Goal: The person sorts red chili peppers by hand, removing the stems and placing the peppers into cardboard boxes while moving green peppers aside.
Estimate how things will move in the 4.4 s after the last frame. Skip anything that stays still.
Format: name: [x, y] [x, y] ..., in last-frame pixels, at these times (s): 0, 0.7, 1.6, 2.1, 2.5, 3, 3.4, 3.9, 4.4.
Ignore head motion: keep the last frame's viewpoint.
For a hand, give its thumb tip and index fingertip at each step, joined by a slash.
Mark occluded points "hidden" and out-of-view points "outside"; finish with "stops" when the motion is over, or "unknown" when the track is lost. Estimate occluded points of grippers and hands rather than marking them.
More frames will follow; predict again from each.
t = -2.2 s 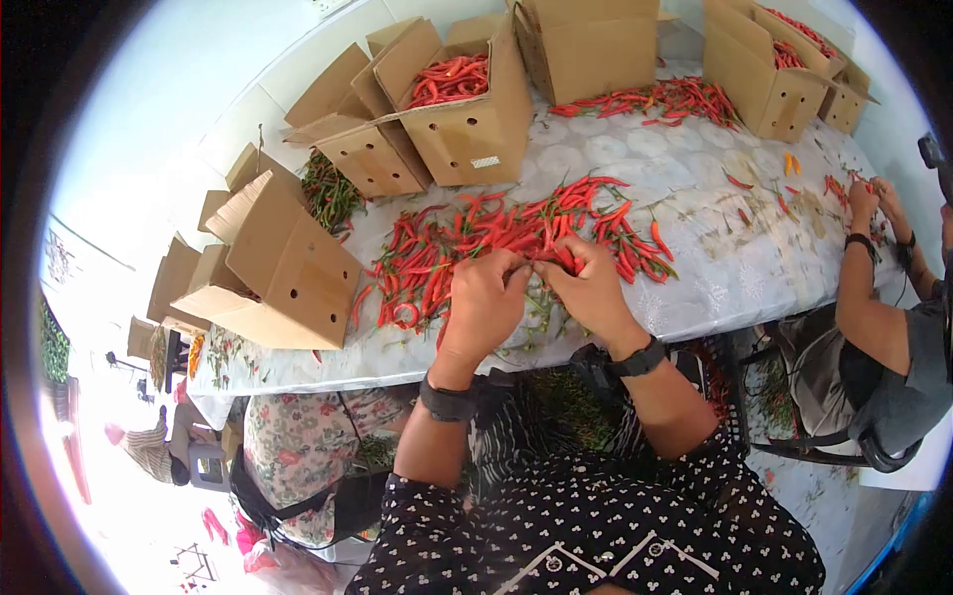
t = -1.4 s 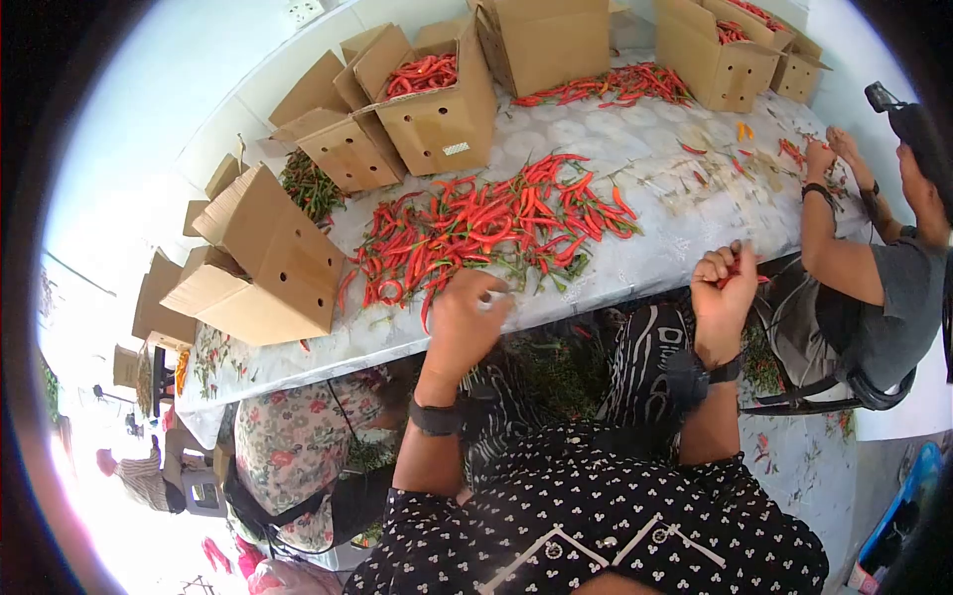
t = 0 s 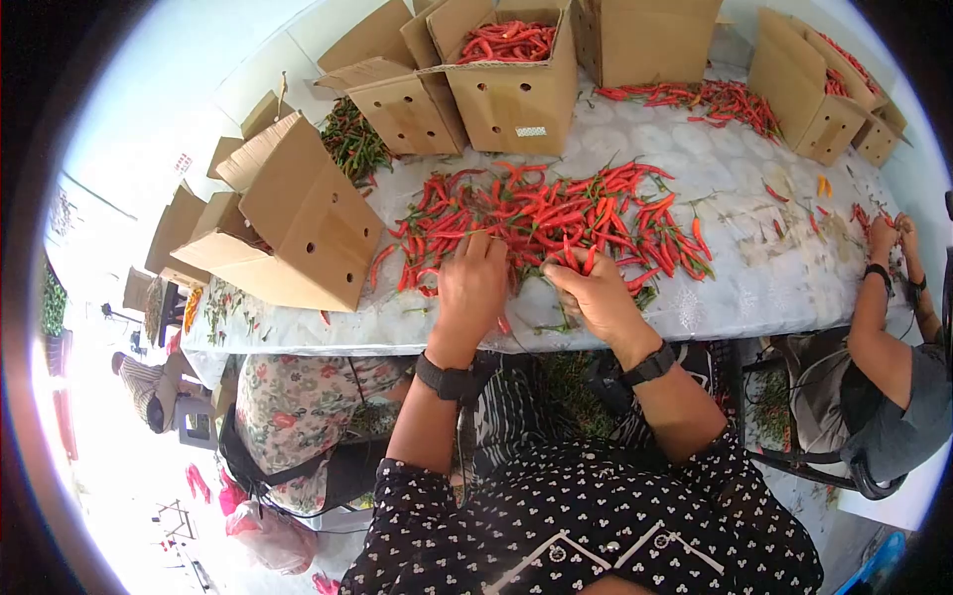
bunch of red chili peppers: [579, 260] [579, 246] [568, 290] [583, 284] [603, 273] [594, 296] [635, 273] [749, 271] [740, 253]
long thin red chili pepper: hidden hidden [512, 284] [555, 278] [579, 272] [564, 282] [732, 350] hidden hidden
left hand: [500, 267]/[498, 252] [524, 265]/[525, 248] [503, 318]/[486, 318] [538, 326]/[529, 333] [584, 390]/[585, 375] [557, 321]/[554, 335] [705, 374]/[704, 354] [700, 234]/[707, 222] [632, 222]/[631, 212]
right hand: [548, 267]/[561, 275] [543, 253]/[540, 245] [542, 309]/[547, 302] [551, 287]/[559, 290] [581, 262]/[579, 262] [565, 300]/[573, 308] [605, 254]/[606, 272] [762, 240]/[754, 247] [741, 230]/[734, 239]

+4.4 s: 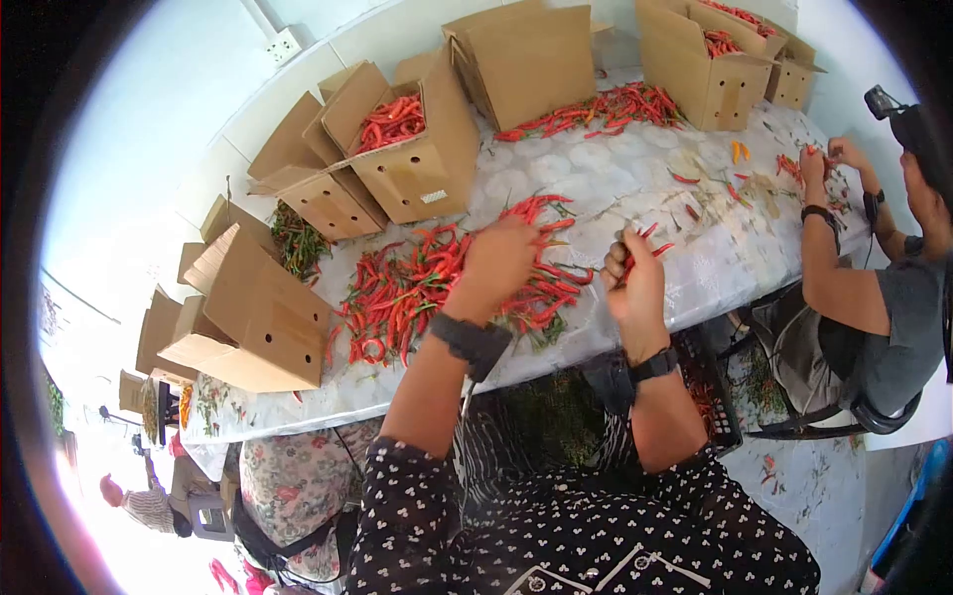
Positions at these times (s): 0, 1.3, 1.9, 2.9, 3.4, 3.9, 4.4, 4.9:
bunch of red chili peppers: [639, 250] [584, 263] [565, 271] [533, 291] [517, 317] [580, 272] [570, 272] [539, 289]
left hand: [532, 254]/[530, 245] [500, 324]/[494, 316] [466, 313]/[462, 310] [494, 330]/[489, 320] [475, 319]/[483, 322] [527, 347]/[518, 337] [511, 316]/[501, 311] [505, 312]/[499, 308]
right hand: [633, 228]/[628, 239] [583, 238]/[575, 251] [545, 258]/[545, 260] [510, 295]/[510, 290] [494, 331]/[486, 318] [573, 251]/[565, 248] [547, 269]/[553, 270] [508, 302]/[513, 295]

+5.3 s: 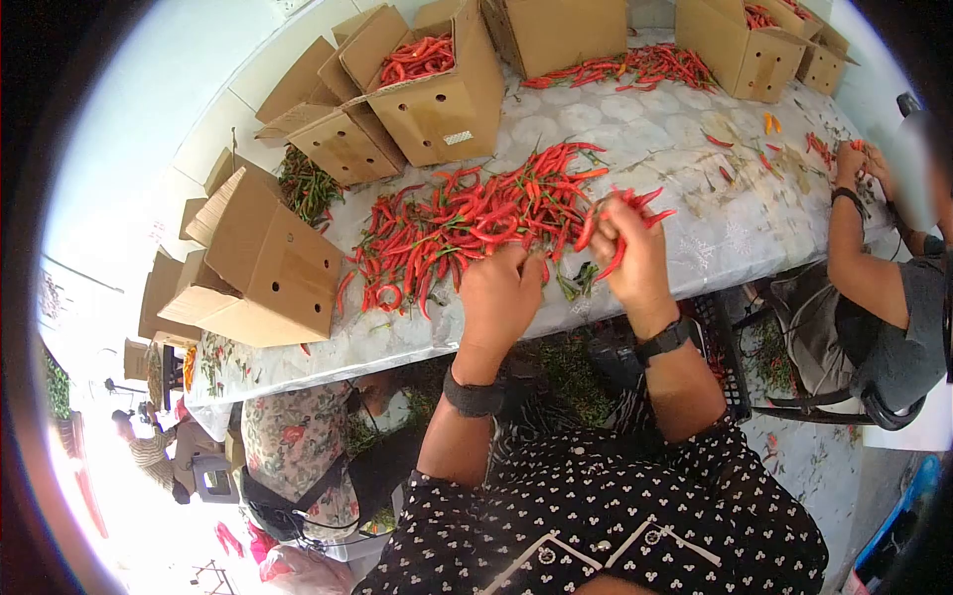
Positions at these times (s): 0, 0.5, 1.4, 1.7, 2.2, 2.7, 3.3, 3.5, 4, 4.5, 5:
bunch of red chili peppers: [624, 223] [620, 227] [595, 222] [611, 221] [643, 215] [588, 221] [529, 230] [500, 222] [397, 51] hidden hidden
left hand: [541, 259]/[525, 262] [548, 262]/[534, 260] [554, 252]/[550, 252] [541, 231]/[550, 242] [582, 269]/[573, 256] [548, 253]/[549, 244] [486, 269]/[474, 249] [460, 276]/[456, 272] [436, 291]/[433, 287] [474, 299]/[466, 285] [577, 273]/[583, 241]
right hand: [613, 199]/[611, 213] [619, 196]/[612, 207] [571, 216]/[572, 219] [602, 204]/[596, 214] [653, 185]/[640, 189] [562, 225]/[568, 230] [489, 244]/[498, 250] [458, 241]/[466, 244] [386, 11]/[410, 3] [501, 304]/[498, 303] [598, 264]/[597, 253]

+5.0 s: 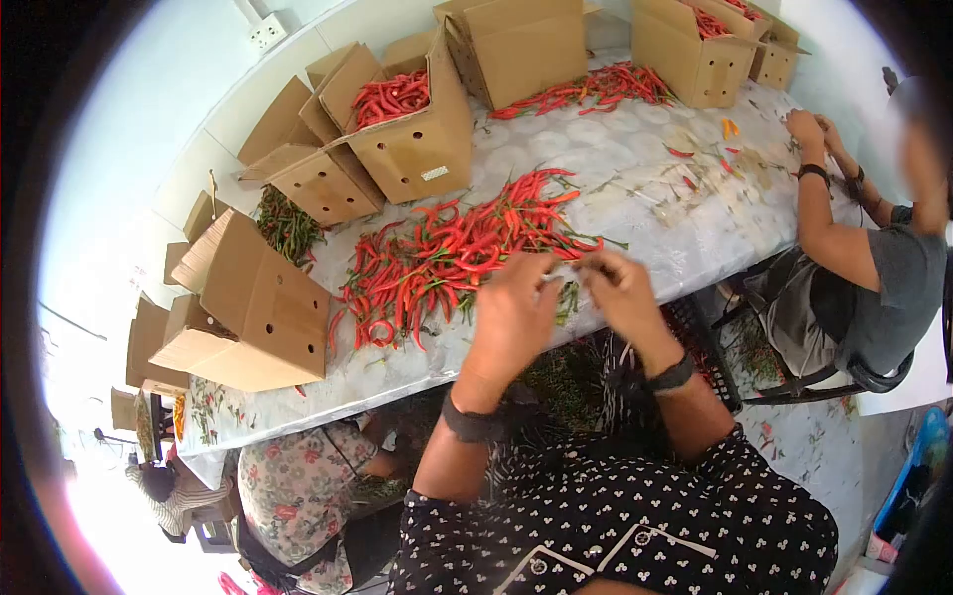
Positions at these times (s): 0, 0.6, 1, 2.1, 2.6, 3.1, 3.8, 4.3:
bunch of red chili peppers: hidden hidden [483, 237] [508, 259] [499, 246] [497, 253] [484, 293] [497, 277]
left hand: [563, 291]/[566, 262] [487, 264]/[481, 260] [468, 240]/[475, 241] [459, 261]/[466, 266] [474, 284]/[463, 272] [461, 284]/[458, 287] [435, 269]/[460, 252] [470, 289]/[462, 289]
right hand: [579, 281]/[577, 271] [550, 248]/[555, 242] [493, 244]/[491, 241] [503, 229]/[500, 243] [489, 251]/[496, 256] [481, 268]/[485, 266] [474, 310]/[494, 303] [487, 294]/[498, 288]

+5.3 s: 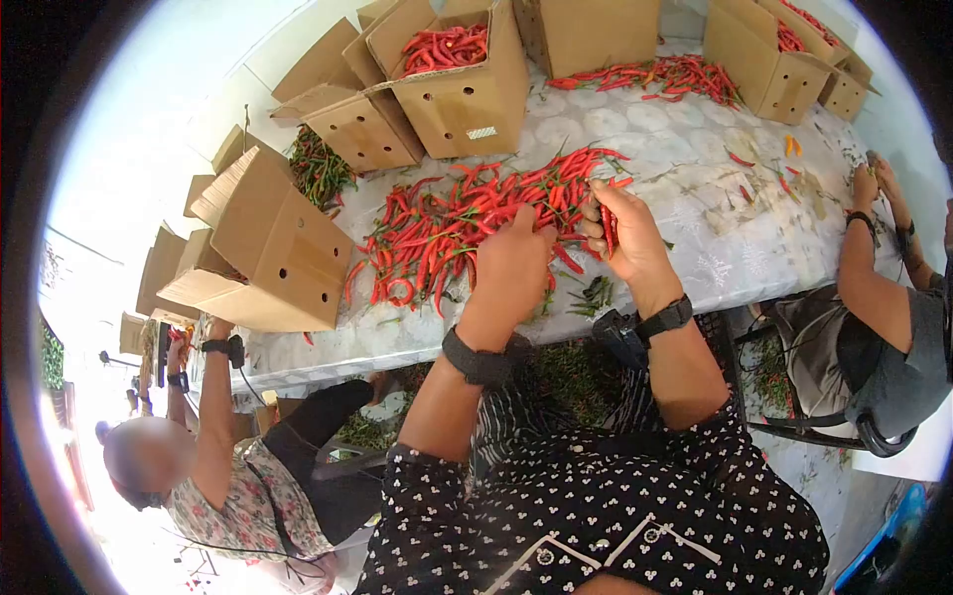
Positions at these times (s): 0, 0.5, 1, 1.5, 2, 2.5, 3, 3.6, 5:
bunch of red chili peppers: [608, 223] [579, 209] [575, 222] [599, 227] [577, 236] [566, 229] [634, 214] [634, 204] [624, 213]
left hand: [542, 249]/[545, 242] [540, 247]/[531, 240] [546, 275]/[542, 275] [552, 293]/[537, 281] [520, 268]/[512, 261] [531, 261]/[532, 268] [568, 289]/[561, 291] [568, 241]/[561, 234] [578, 233]/[569, 230]
right hand: [596, 182]/[596, 195] [553, 211]/[563, 215] [562, 204]/[565, 217] [589, 186]/[585, 200] [545, 242]/[553, 240] [540, 244]/[549, 238] [614, 186]/[609, 194] [609, 195]/[610, 198] [598, 206]/[602, 210]

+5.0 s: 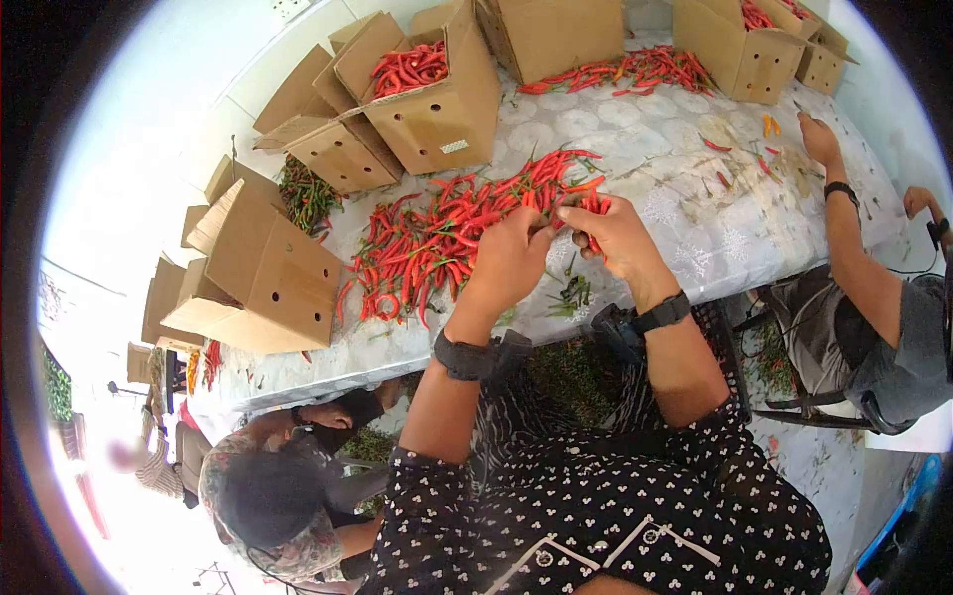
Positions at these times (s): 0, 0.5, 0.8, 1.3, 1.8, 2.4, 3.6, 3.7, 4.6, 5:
bunch of red chili peppers: [590, 211] [596, 200] [658, 197] [644, 200] [598, 209] [591, 207] [602, 207] [604, 213] [630, 205] [634, 208]
left hand: [547, 236]/[539, 233] [557, 225]/[552, 223] [555, 201]/[540, 212] [563, 220]/[560, 214] [533, 198]/[530, 195] [558, 233]/[553, 229] [559, 222]/[558, 223] [561, 222]/[562, 225] [555, 209]/[550, 214] [562, 230]/[558, 230]
right hand: [563, 208]/[568, 211] [568, 202]/[572, 209] [662, 166]/[654, 174] [637, 171]/[635, 175] [570, 202]/[570, 202] [565, 197]/[568, 196] [585, 190]/[585, 197] [590, 187]/[589, 199] [629, 172]/[622, 188] [634, 173]/[628, 180]

